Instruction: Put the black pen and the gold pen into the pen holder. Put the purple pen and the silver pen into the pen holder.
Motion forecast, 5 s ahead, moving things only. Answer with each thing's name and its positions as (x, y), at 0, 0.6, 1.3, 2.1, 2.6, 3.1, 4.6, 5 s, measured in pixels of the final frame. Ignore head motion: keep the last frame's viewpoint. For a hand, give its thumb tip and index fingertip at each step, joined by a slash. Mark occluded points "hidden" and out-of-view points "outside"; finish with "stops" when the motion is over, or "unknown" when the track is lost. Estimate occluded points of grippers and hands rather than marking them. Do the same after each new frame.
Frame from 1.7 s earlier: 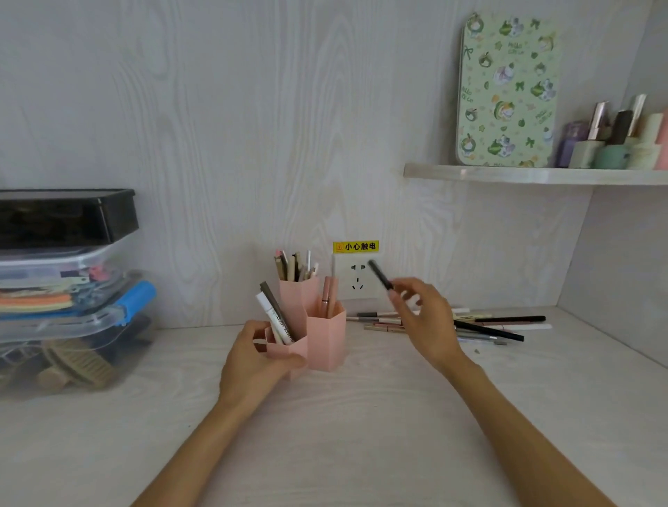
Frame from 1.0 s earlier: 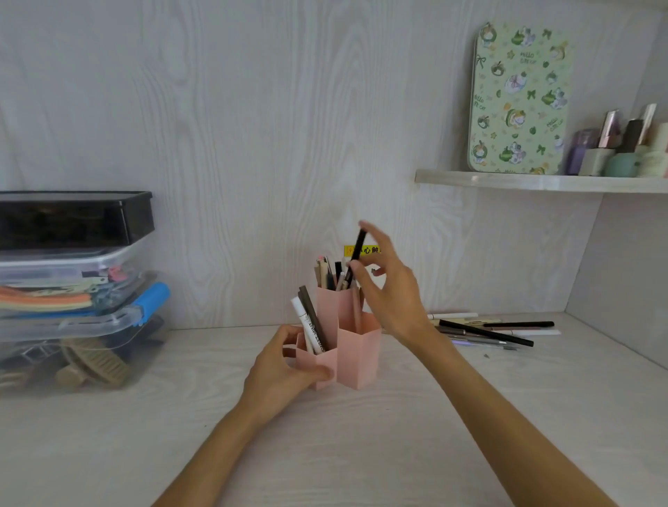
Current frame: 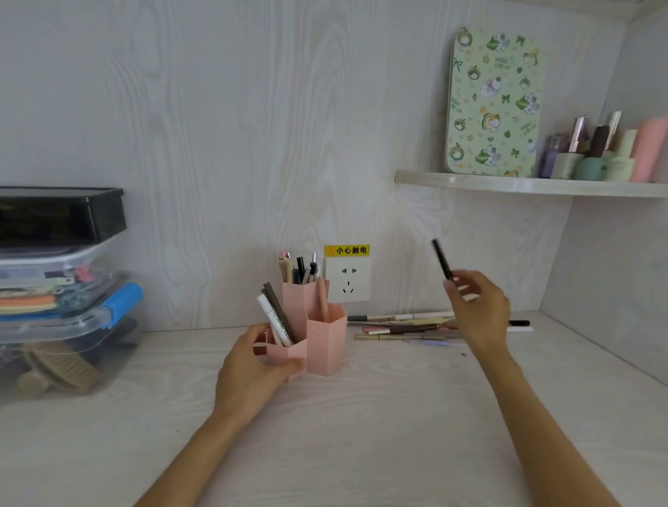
black pen: (450, 277) (321, 246) hidden hidden hidden hidden hidden hidden
slim gold pen: (388, 338) (388, 338) (388, 338) (390, 350) (356, 288) (278, 224) hidden hidden
purple pen: (441, 343) (441, 343) (441, 348) (440, 352) (437, 354) (438, 353) (322, 261) (309, 293)
left hand: (304, 363)/(280, 325) (305, 363)/(278, 325) (307, 358)/(260, 309) (356, 345)/(360, 333) (364, 290)/(362, 292) (285, 199)/(271, 211) (287, 360)/(268, 327) (287, 357)/(268, 326)
right hand: (451, 282)/(453, 275) (325, 252)/(349, 196) (420, 308)/(409, 298) (422, 357)/(411, 353) (422, 360)/(413, 356) (422, 358)/(414, 355) (335, 241)/(341, 219) (320, 275)/(315, 255)

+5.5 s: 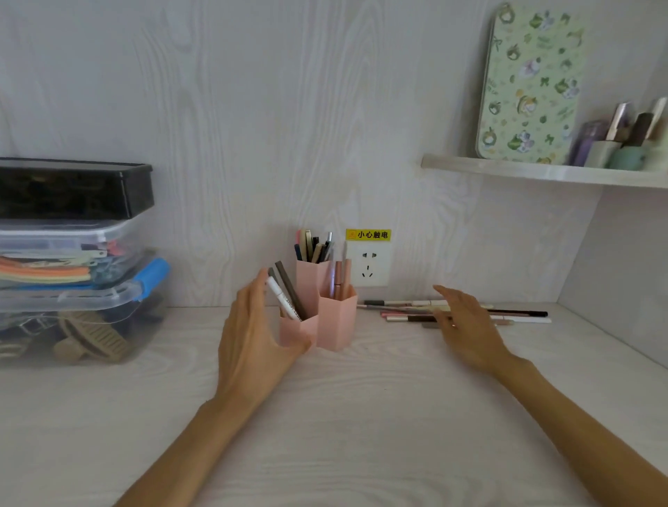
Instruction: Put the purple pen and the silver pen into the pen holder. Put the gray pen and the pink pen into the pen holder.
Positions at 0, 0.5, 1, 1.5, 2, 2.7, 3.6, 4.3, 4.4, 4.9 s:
pink pen holder: (318, 313) (318, 313) (318, 313) (318, 313) (318, 313) (318, 313) (316, 310) (306, 307) (298, 305) (302, 300)
dark pen with silver cap: (420, 319) (410, 326) (399, 332) (305, 264) (295, 298) (268, 292) stops
gray pen: (440, 332) (435, 334) (434, 333) (422, 331) (422, 331) (415, 330) (323, 228) hidden hidden hidden
slim rose-brown pen: hidden hidden hidden hidden hidden hidden hidden hidden (363, 321) (369, 337)
left hand: (312, 339)/(265, 270) (385, 342)/(419, 312) (391, 326)/(398, 318) (316, 244)/(290, 242) (302, 277)/(284, 269) (315, 317)/(264, 284) (309, 322)/(284, 305) (302, 315)/(273, 304) (296, 314)/(264, 302) (342, 317)/(346, 299)
right hand: (437, 310)/(436, 287) (434, 330)/(413, 310) (419, 334)/(415, 316) (407, 337)/(405, 316) (409, 339)/(399, 322) (399, 328)/(394, 322) (337, 200)/(343, 186) (352, 249)/(346, 251) (371, 283)/(363, 279) (386, 333)/(375, 328)

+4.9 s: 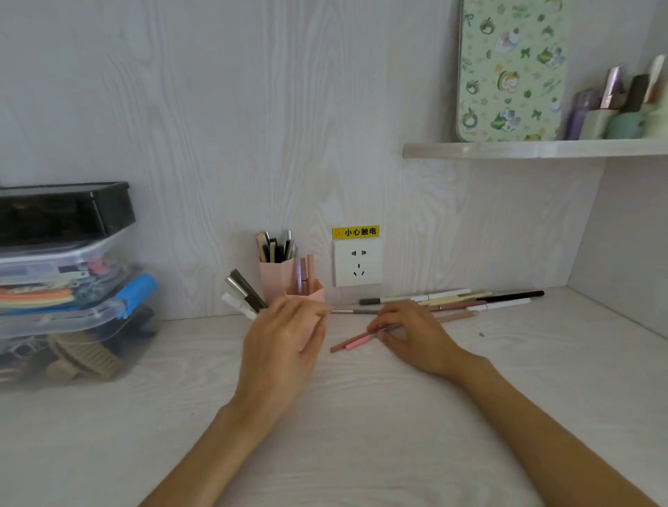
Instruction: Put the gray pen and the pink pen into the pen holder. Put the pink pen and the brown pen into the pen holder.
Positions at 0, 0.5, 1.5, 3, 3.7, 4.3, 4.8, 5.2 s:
pink pen holder: (286, 293) (286, 293) (286, 293) (286, 293) (280, 310) (286, 306) stops
slim rose-brown pen: (360, 338) (344, 339) (278, 213) hidden hidden hidden hidden hidden
pink and silver pen: (377, 335) (354, 341) (353, 339) (345, 284) (293, 223) (280, 252) stops
dusty pink pen: (447, 318) (447, 318) (447, 318) (447, 318) (447, 318) (447, 318) (446, 329) (380, 335)
white pen: (497, 305) (497, 305) (497, 305) (497, 305) (497, 305) (497, 305) (497, 305) (443, 320)
left hand: (324, 320)/(328, 301) (329, 347)/(326, 343) (270, 198)/(251, 193) (271, 320)/(251, 312) (268, 318)/(246, 312) (271, 321)/(228, 300) (309, 322)/(304, 308) (364, 340)/(370, 314)
right hand: (379, 332)/(368, 328) (369, 337)/(364, 328) (368, 336)/(361, 330) (381, 292)/(376, 285) (292, 201)/(311, 175) (305, 257)/(295, 230) (452, 322)/(446, 297) (392, 331)/(379, 312)

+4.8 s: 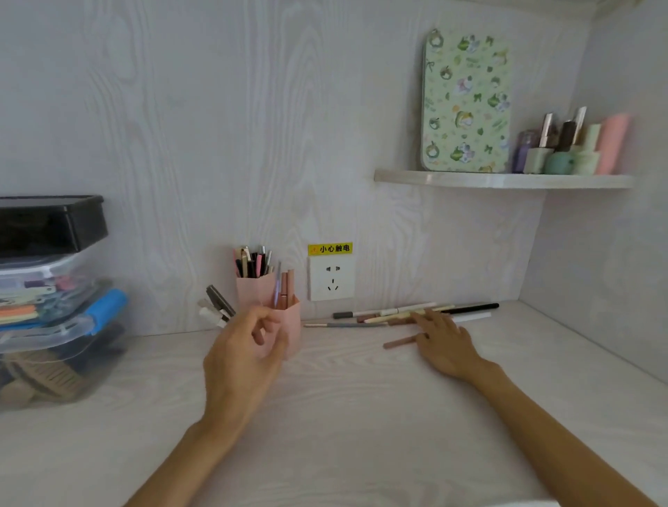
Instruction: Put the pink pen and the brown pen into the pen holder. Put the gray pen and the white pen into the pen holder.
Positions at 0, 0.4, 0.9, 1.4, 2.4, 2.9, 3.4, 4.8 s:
pink pen holder: (264, 309) (264, 309) (264, 309) (264, 309) (264, 309) (260, 323) (257, 326) (262, 321)
dusty pink pen: (413, 340) (353, 347) (312, 340) (221, 285) (267, 292) hidden hidden hidden
gray pen with rose-gold tip: (345, 325) (345, 325) (345, 325) (311, 344) (340, 318) (327, 278) (231, 303) (220, 297)
white pen: (467, 318) (411, 331) (387, 335) (387, 335) (387, 335) (387, 335) (387, 335) (312, 374)
brown pen: hidden (355, 333) (324, 332) stops
left hand: (286, 335)/(281, 322) (338, 352)/(343, 327) (298, 343)/(298, 341) (211, 269)/(209, 262) (235, 315)/(214, 283) (256, 343)/(217, 318) (253, 342)/(228, 324) (289, 362)/(287, 345)
right hand: (419, 333)/(414, 310) (364, 343)/(352, 325) (337, 336)/(326, 335) (316, 345)/(315, 337) (339, 317)/(338, 320) (371, 263)/(369, 256) (232, 274)/(240, 262) (335, 373)/(337, 368)

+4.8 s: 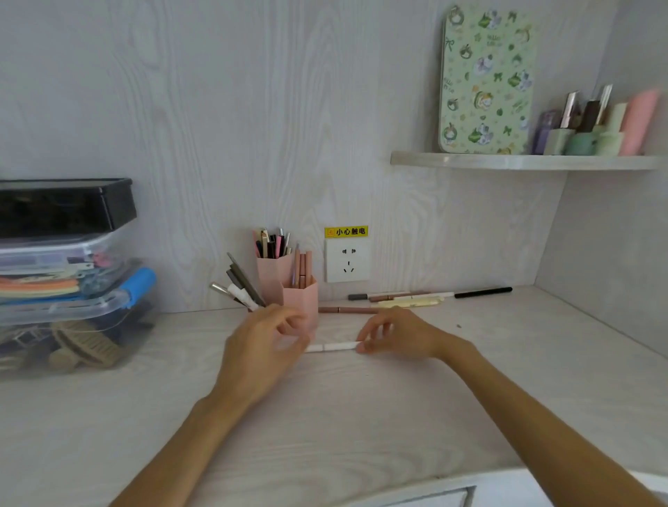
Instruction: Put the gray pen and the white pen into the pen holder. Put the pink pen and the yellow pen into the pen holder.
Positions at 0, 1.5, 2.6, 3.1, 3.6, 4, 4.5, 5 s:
white pen: (334, 346) (245, 291) stops
brown pen: (349, 310) (360, 273) (292, 272) hidden hidden hidden hidden hidden
pale yellow pen: (410, 302) (410, 302) (410, 302) (399, 304) (351, 333) (325, 310) (289, 257) (303, 271)
pale yellow pen: (411, 305) (411, 305) (411, 305) (397, 309) (361, 332) (357, 332) (353, 331) (357, 303)
brown pen: (395, 297) (395, 297) (395, 297) (386, 302) (343, 313) stops
left hand: (310, 337)/(308, 321) (221, 280)/(195, 272) (259, 305)/(226, 308) (320, 332)/(311, 330) (337, 327)/(330, 330) (301, 300)/(307, 300) (276, 215)/(268, 208) (335, 298)/(336, 290)
right hand: (353, 350)/(355, 345) (361, 283)/(359, 278) (314, 262)/(308, 239) (405, 307)/(403, 292) (375, 326)/(359, 303) (369, 332)/(360, 320) (360, 330)/(358, 325) (367, 310)/(366, 309)

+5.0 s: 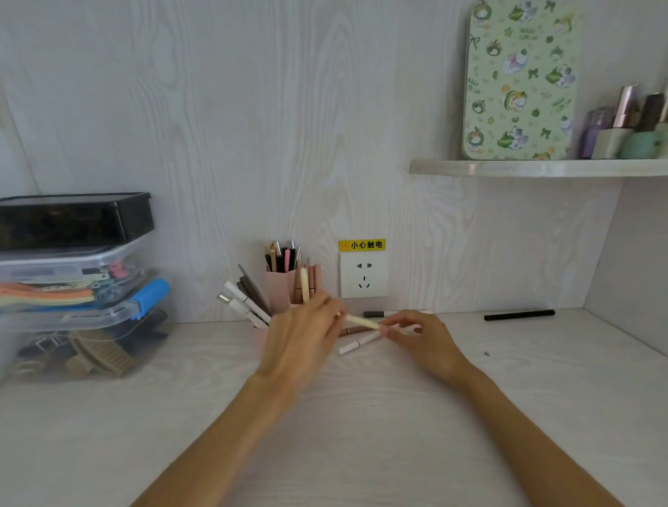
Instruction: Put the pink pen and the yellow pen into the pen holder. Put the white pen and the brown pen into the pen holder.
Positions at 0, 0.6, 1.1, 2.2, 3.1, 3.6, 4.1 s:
pink pen holder: (285, 303) (285, 303) (285, 303) (285, 303) (285, 303) (282, 318) (281, 319)
pale yellow pen: (365, 323) (362, 287) (292, 284) (296, 295) stops
white pen: (365, 341) (290, 365) (268, 349) (293, 258) (281, 292) stops
brown pen: (362, 329) (362, 329) (362, 329) (351, 344) (376, 296) (308, 236) hidden
left hand: (341, 316)/(344, 308) (272, 376)/(275, 368) (240, 341)/(235, 322) (297, 229)/(292, 218) (256, 323)/(233, 308) (272, 325)/(247, 313) (273, 328)/(250, 335)
right hand: (379, 330)/(378, 329) (377, 291)/(385, 278) (293, 271)/(296, 250) (345, 340)/(344, 332) (363, 302)/(362, 293) (299, 220)/(301, 198) (357, 250)/(341, 248)

